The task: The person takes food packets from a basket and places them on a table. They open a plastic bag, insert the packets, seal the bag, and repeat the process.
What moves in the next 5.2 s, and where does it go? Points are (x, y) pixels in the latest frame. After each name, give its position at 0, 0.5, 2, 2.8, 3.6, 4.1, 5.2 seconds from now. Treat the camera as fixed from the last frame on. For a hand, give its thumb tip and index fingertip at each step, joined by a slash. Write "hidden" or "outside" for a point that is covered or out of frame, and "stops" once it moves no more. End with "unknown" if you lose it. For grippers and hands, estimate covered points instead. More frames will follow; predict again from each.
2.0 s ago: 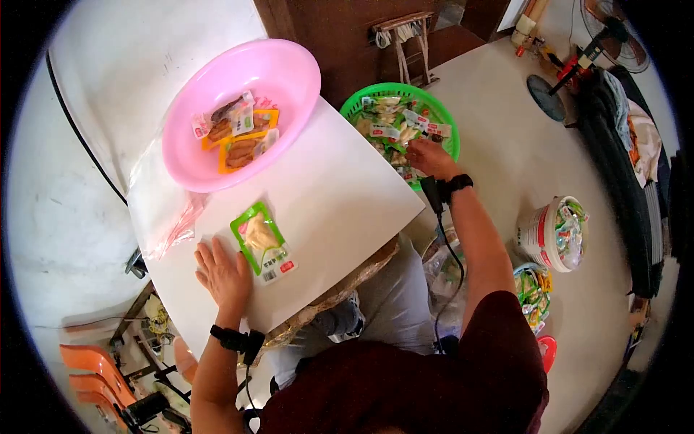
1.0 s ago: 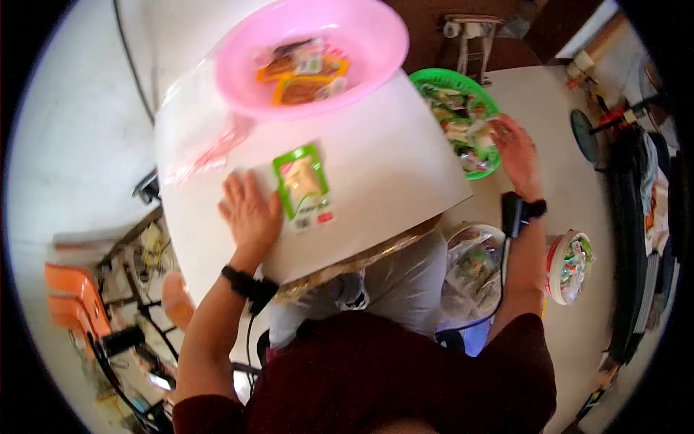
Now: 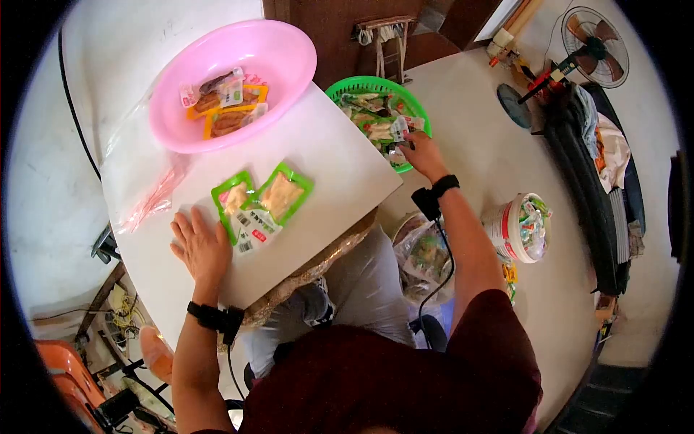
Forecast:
green food packet: (273, 203) (273, 203) (273, 203) (273, 203) (273, 203) (290, 194) (229, 237)
green food packet: hidden hidden hidden (357, 118) (391, 127) (251, 202) (197, 234)
right hand: (401, 148)/(405, 139) (381, 140)/(384, 112) (379, 178)/(384, 157) (371, 130)/(378, 115) (411, 129)/(406, 119) (303, 201)/(304, 158) (234, 262)/(230, 221)

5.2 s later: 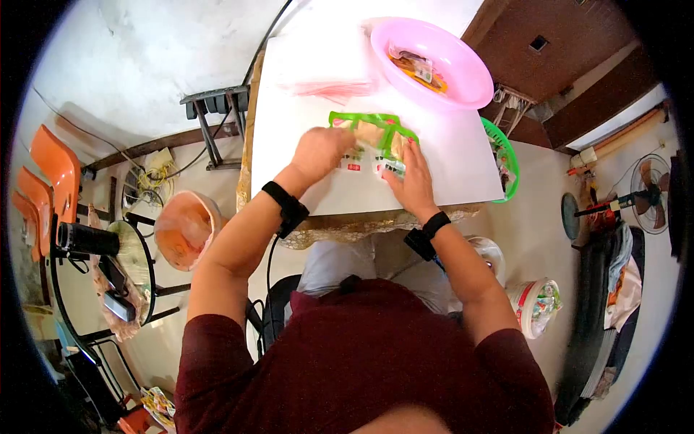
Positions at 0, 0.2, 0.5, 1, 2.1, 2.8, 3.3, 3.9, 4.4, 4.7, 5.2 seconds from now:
green food packet: (397, 153) (398, 151) (397, 153) (398, 153) (366, 152) stops
green food packet: (365, 136) (341, 102) (309, 100) (312, 126) (288, 129) stops
clear zip plastic bag: hidden hidden hidden hidden hidden (331, 60) (341, 56) (340, 57) (479, 96) (476, 171) (467, 168)
left hand: (346, 149)/(349, 142) (314, 98)/(325, 102) (283, 102)/(296, 100) (326, 158)/(325, 152) (249, 120)/(252, 101) (243, 17)/(243, 19) (335, 78)/(332, 75) (318, 36)/(313, 39) (459, 125)/(467, 124) (453, 192)/(453, 192) (453, 199)/(448, 198)
right hand: (387, 172)/(407, 144) (387, 171)/(407, 145) (389, 171)/(407, 148) (399, 166)/(421, 145) (392, 184)/(407, 154) (445, 176)/(452, 167) (447, 178)/(453, 167) (449, 176)/(454, 168) (448, 179)/(451, 173) (453, 195)/(441, 196) (459, 201)/(452, 205)

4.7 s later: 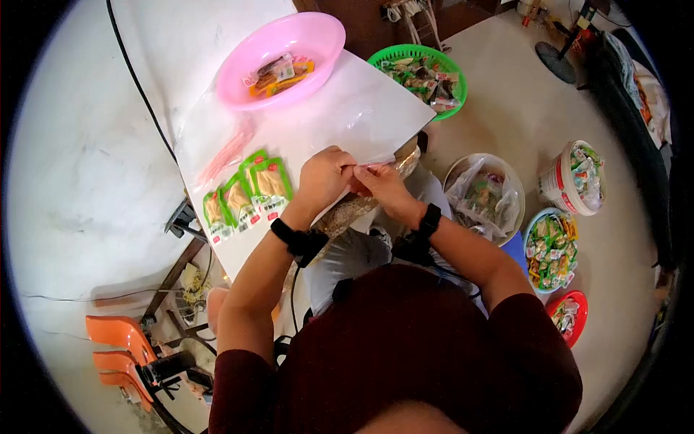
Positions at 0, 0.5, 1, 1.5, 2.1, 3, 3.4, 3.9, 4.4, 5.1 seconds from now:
green food packet: (217, 216) (217, 216) (217, 216) (217, 216) (210, 219) (316, 221) (314, 194) (313, 192) (334, 170) (321, 166)
clear zip plastic bag: (359, 128) (348, 134) (336, 150) (323, 149) (322, 151) (312, 163) (322, 164) (327, 160) (346, 151) (322, 149)
left hand: (350, 167)/(351, 166) (359, 171)/(356, 173) (338, 154)/(330, 152) (312, 186)/(307, 173) (218, 224)/(205, 229) (306, 220)/(311, 213) (309, 214)/(300, 204) (319, 223)/(282, 186) (323, 194)/(318, 158) (341, 191)/(340, 188)
right hand: (355, 169)/(347, 177) (366, 169)/(364, 176) (367, 191)/(375, 188) (372, 175)/(374, 173) (355, 186)/(359, 183) (342, 194)/(342, 191) (343, 208)/(340, 204) (341, 211)/(340, 206) (346, 209)/(344, 206) (377, 183)/(372, 176)

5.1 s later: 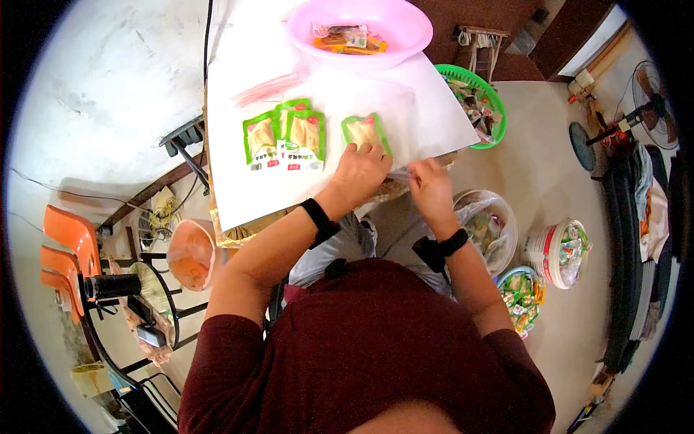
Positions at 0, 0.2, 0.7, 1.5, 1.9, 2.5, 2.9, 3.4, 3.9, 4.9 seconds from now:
green food packet: (260, 142) (260, 142) (260, 142) (260, 142) (260, 142) (260, 142) (260, 142) (260, 142) (260, 142) (291, 162)
green food packet: (305, 140) (305, 140) (305, 140) (305, 140) (306, 136) (322, 196) (364, 173) (396, 128) (399, 117) (399, 117)
green food packet: (367, 139) (365, 136) (361, 125) (362, 110) stops
clear zip plastic bag: (378, 124) (380, 124) (380, 121) (369, 125) (364, 127) (378, 127) (378, 124) (383, 124) (377, 125) (377, 122)
left hand: (378, 170)/(378, 167) (387, 168)/(386, 162) (380, 155)/(378, 150) (354, 158)/(344, 144) (310, 151)/(285, 137) (304, 199)/(308, 190) (351, 180)/(358, 168) (386, 153)/(382, 134) (386, 161)/(390, 163) (264, 171)/(273, 164)
right hand: (413, 177)/(413, 169) (412, 174)/(413, 167) (410, 178)/(405, 168) (384, 178)/(391, 177) (384, 179)/(390, 178) (389, 170)/(394, 171) (388, 173)/(390, 169) (396, 178)/(397, 171) (402, 178)/(403, 174) (392, 155)/(392, 152)

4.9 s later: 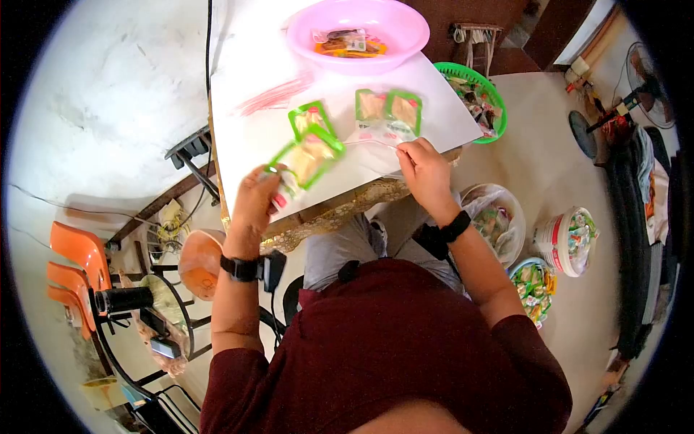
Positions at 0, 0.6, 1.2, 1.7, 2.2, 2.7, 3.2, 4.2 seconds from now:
green food packet: (303, 165) (379, 137) (371, 109) stops
green food packet: (310, 119) (310, 119) (310, 119) (314, 127) (316, 118) (341, 190) (397, 135) (403, 117)
left hand: (277, 175)/(285, 168) (375, 145)/(381, 141) (368, 133)/(379, 129) (313, 144)/(300, 146) (298, 135)/(294, 136) (301, 207)/(312, 198) (375, 157)/(376, 149) (339, 165)/(344, 155)
right hand: (401, 153)/(401, 149) (398, 159)/(396, 150) (389, 170)/(388, 160) (394, 178)/(397, 172) (401, 175)/(405, 173) (405, 161)/(407, 157) (403, 170)/(405, 164) (408, 186)/(405, 180)

